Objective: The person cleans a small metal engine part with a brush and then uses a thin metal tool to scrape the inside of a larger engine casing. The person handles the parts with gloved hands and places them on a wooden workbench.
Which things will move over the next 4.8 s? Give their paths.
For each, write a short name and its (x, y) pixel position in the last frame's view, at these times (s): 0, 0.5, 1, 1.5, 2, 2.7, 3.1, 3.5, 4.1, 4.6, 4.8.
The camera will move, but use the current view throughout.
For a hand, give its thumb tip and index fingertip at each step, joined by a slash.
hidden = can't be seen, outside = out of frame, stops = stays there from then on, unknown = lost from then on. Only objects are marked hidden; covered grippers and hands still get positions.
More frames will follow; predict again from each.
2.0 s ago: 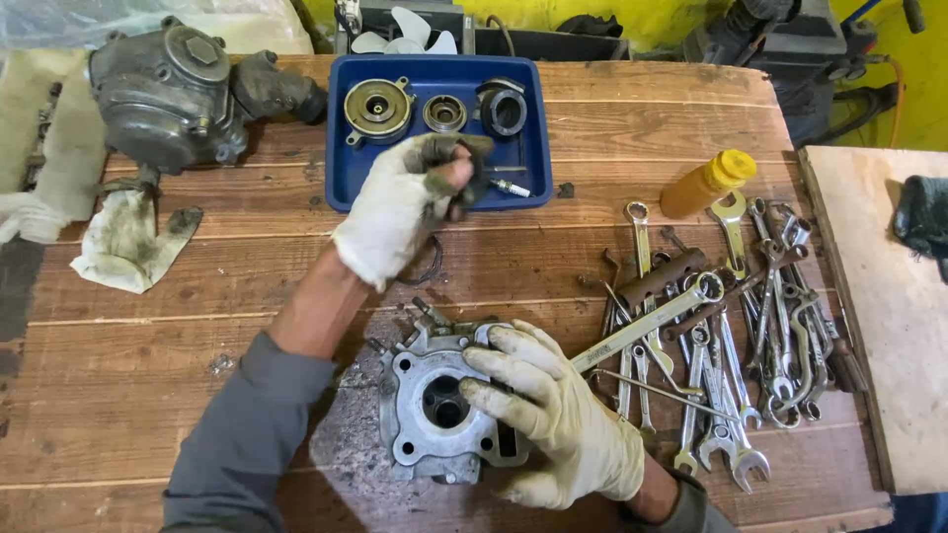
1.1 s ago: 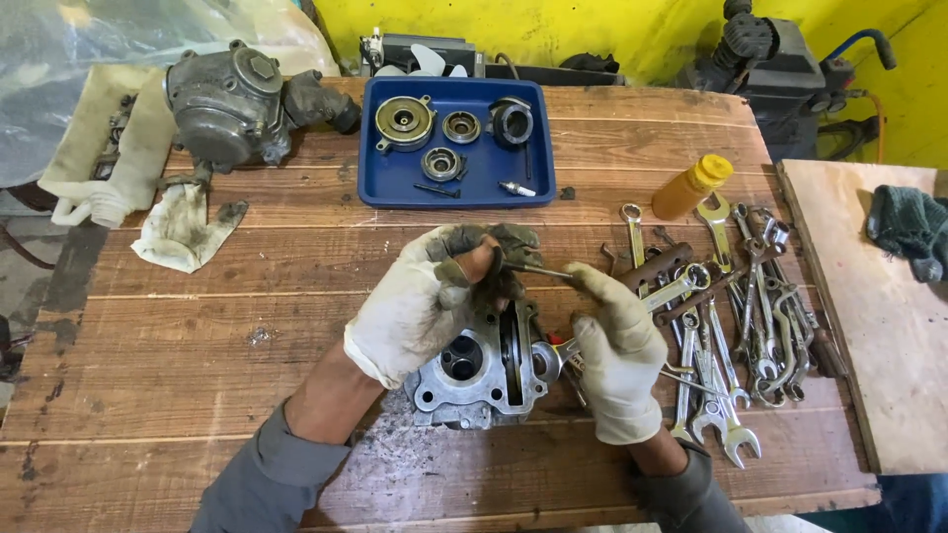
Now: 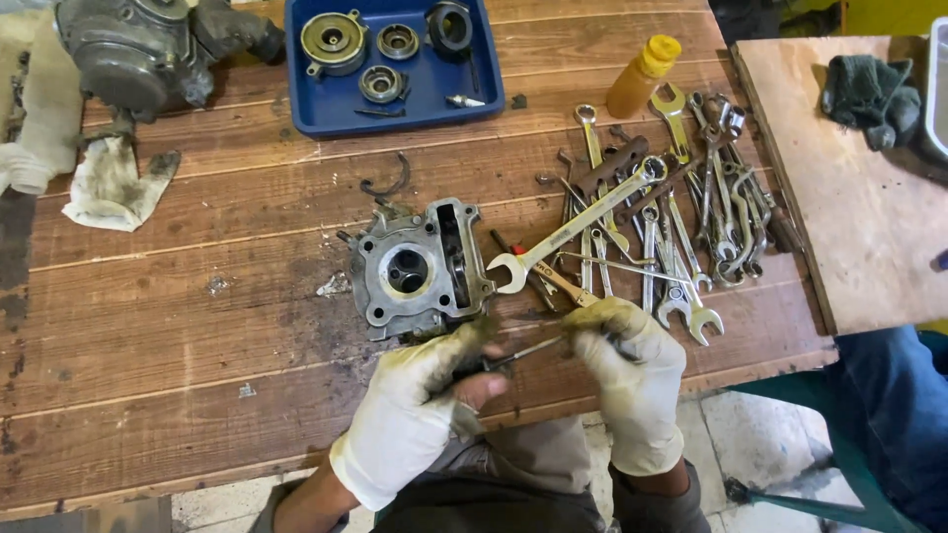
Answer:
thin metal engine valve: (521, 352) (461, 339) (503, 357) (491, 358) (495, 340) (490, 346) (480, 359) (468, 370) (461, 379) stops
wooden paintbrush with red tip: (560, 281) (560, 281) (574, 290) (625, 331) (540, 353) (570, 337) (578, 358) (561, 393) (557, 407) (575, 394) (574, 391)
left hand: (499, 394)/(492, 323) (444, 372)/(437, 344) (495, 389)/(484, 362) (482, 382)/(480, 352) (479, 370)/(468, 347) (479, 376)/(474, 357) (493, 396)/(487, 358) (483, 384)/(481, 358) (478, 387)/(474, 368) (478, 386)/(471, 361) (487, 392)/(470, 374)
right hand: (572, 330)/(573, 323) (602, 287)/(600, 264) (587, 313)/(606, 305) (598, 345)/(605, 334) (495, 366)/(506, 351) (535, 321)/(533, 312) (542, 357)/(547, 336) (514, 374)/(526, 361) (508, 382)/(507, 384) (533, 381)/(541, 366) (532, 377)/(538, 359)

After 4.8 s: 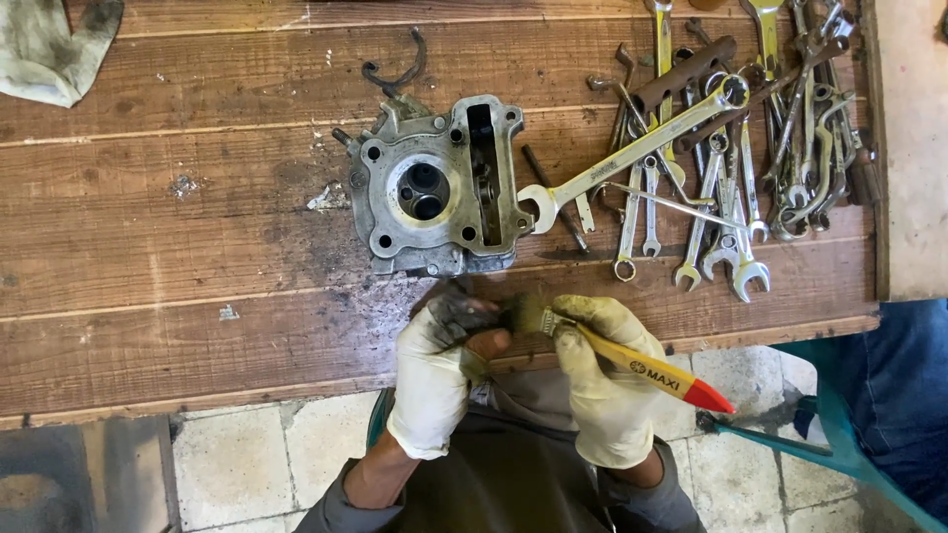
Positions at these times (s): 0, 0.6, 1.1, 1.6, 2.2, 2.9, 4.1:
thin metal engine valve: (477, 312) (489, 298) (504, 308) (518, 317) (538, 323) (519, 301) (521, 319)
wooden paintbrush with red tip: (618, 352) (618, 338) (595, 366) (672, 323) (629, 308) (659, 365) (559, 417)
left hand: (506, 337)/(489, 316) (511, 330)/(508, 308) (503, 339)/(506, 319) (507, 347)/(514, 340) (530, 354)/(526, 328) (496, 329)/(501, 317) (529, 376)/(515, 296)
right hand: (563, 328)/(571, 308) (556, 312)/(560, 300) (545, 332)/(546, 319) (602, 295)/(610, 287) (564, 304)/(575, 295) (595, 307)/(602, 298) (524, 360)/(516, 341)

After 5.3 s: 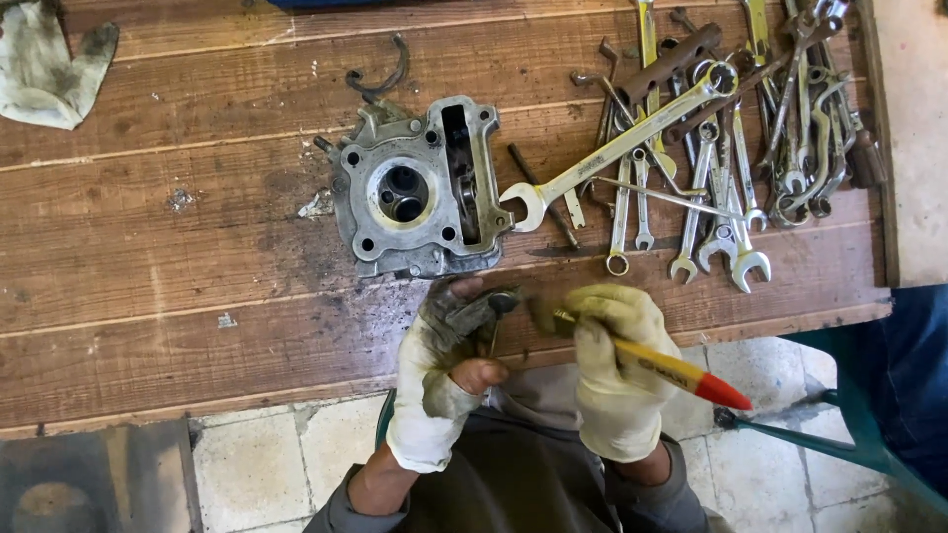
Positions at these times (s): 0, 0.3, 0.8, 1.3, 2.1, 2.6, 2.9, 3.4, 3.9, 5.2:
thin metal engine valve: (496, 323) (501, 327) (503, 332) (486, 314) (508, 326) (508, 330) (519, 345) (491, 305) stops
wooden paintbrush with red tip: (640, 355) (633, 354) (623, 314) (617, 291) (610, 310) (590, 283) (586, 283) (645, 315) (560, 329) (633, 331)
left hand: (502, 371)/(480, 285) (507, 372)/(485, 282) (514, 384)/(477, 276) (490, 344)/(476, 281) (522, 371)/(480, 270) (511, 367)/(503, 296) (517, 386)/(508, 300) (464, 325)/(499, 283) (464, 329)/(504, 283) (491, 339)/(492, 287)
right hand: (580, 317)/(572, 316) (577, 311)/(582, 305) (550, 308)/(555, 302) (578, 289)/(569, 276) (559, 310)/(567, 292) (589, 278)/(582, 268) (583, 278)/(576, 269) (607, 304)/(610, 282) (517, 318)/(523, 291) (579, 315)/(586, 296)

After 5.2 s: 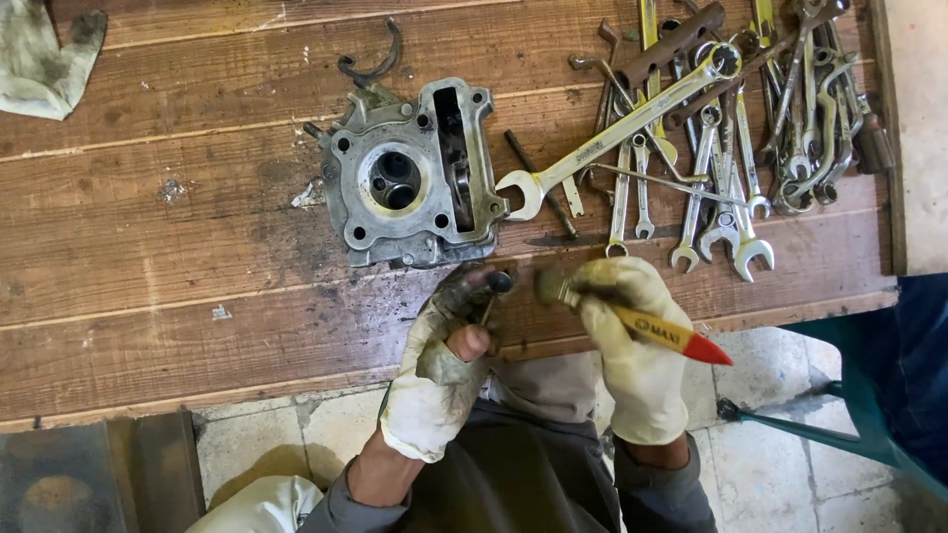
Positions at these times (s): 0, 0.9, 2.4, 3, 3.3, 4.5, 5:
thin metal engine valve: (492, 299) (497, 303) (477, 297) (467, 304) (468, 301) hidden outside
wooden paintbrush with red tip: (631, 320) (623, 321) (605, 325) (589, 249) (609, 212) (617, 188) (617, 188)
left hand: (485, 329)/(488, 277) (484, 335)/(486, 281) (432, 286)/(458, 284) (424, 294)/(455, 292) (422, 292)/(455, 289) (486, 299)/(498, 273) (521, 70)/(554, 35)
right hand: (576, 304)/(583, 285) (595, 294)/(604, 277) (583, 309)/(584, 288) (564, 262)/(567, 264) (585, 230)/(600, 198) (818, 84)/(806, 60) outside

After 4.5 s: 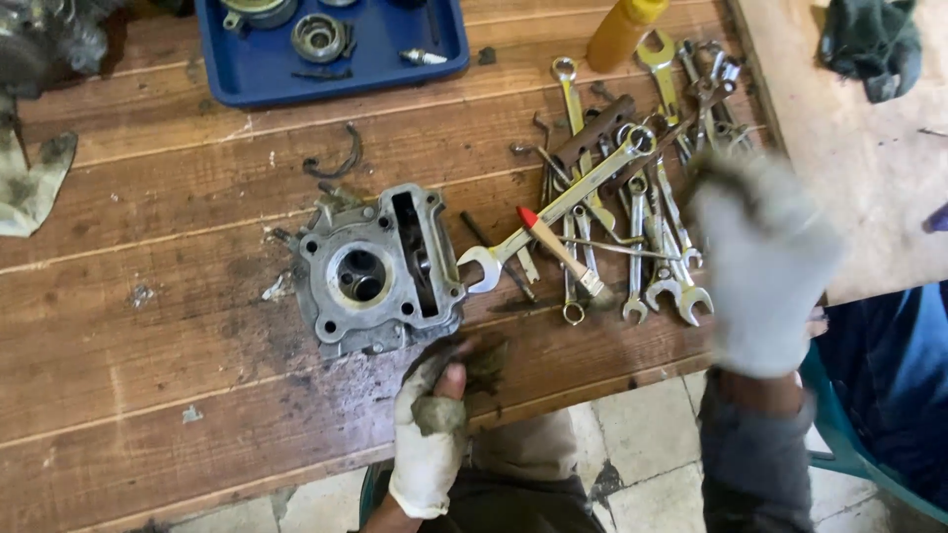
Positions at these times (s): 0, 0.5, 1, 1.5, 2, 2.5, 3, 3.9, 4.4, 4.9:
thin metal engine valve: hidden outside outside outside outside outside outside (756, 82) (540, 365) (510, 398)
left hand: (458, 370)/(467, 342) (461, 196)/(486, 165) outside outside outside outside outside outside (446, 398)/(461, 363) (457, 434)/(453, 389)
right hand: (706, 174)/(693, 157) outside outside outside outside outside outside (818, 83)/(796, 52) (591, 371)/(581, 329) (558, 412)/(553, 366)

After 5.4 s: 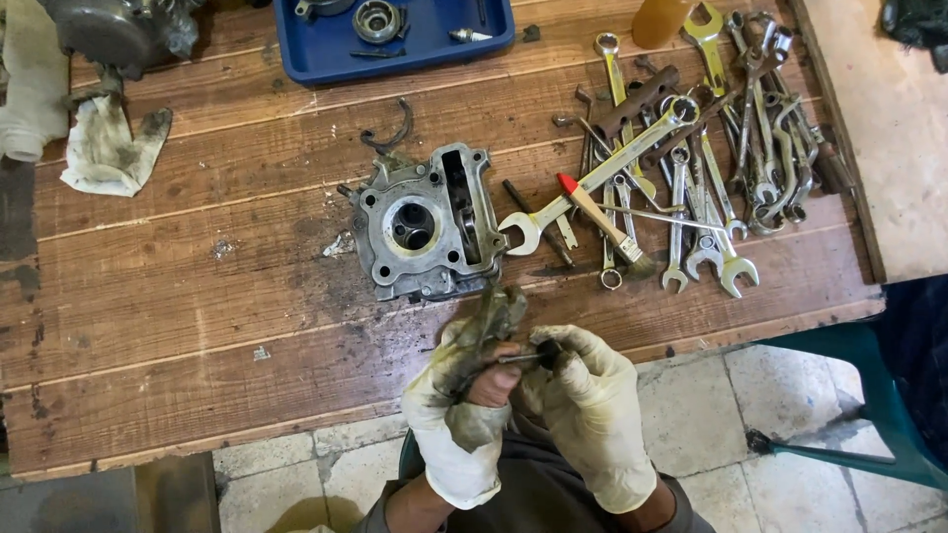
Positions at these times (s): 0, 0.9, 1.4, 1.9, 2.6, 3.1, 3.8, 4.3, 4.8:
thin metal engine valve: (527, 357) (535, 334) (540, 331) (536, 330) (540, 327) (533, 328) (535, 319) stops
left hand: (517, 362)/(512, 345) (526, 331)/(529, 312) (554, 336)/(553, 324) (524, 322)/(524, 301) (534, 320)/(532, 297) (521, 318)/(522, 294) (539, 321)/(542, 315) (522, 309)/(526, 291) (549, 327)/(543, 324)
right hand: (563, 365)/(543, 336) (549, 370)/(580, 347) (570, 361)/(577, 333) (570, 350)/(553, 336) (560, 359)/(560, 326) (558, 359)/(548, 335) (559, 354)/(559, 315) (568, 350)/(560, 328) (565, 347)/(554, 328)

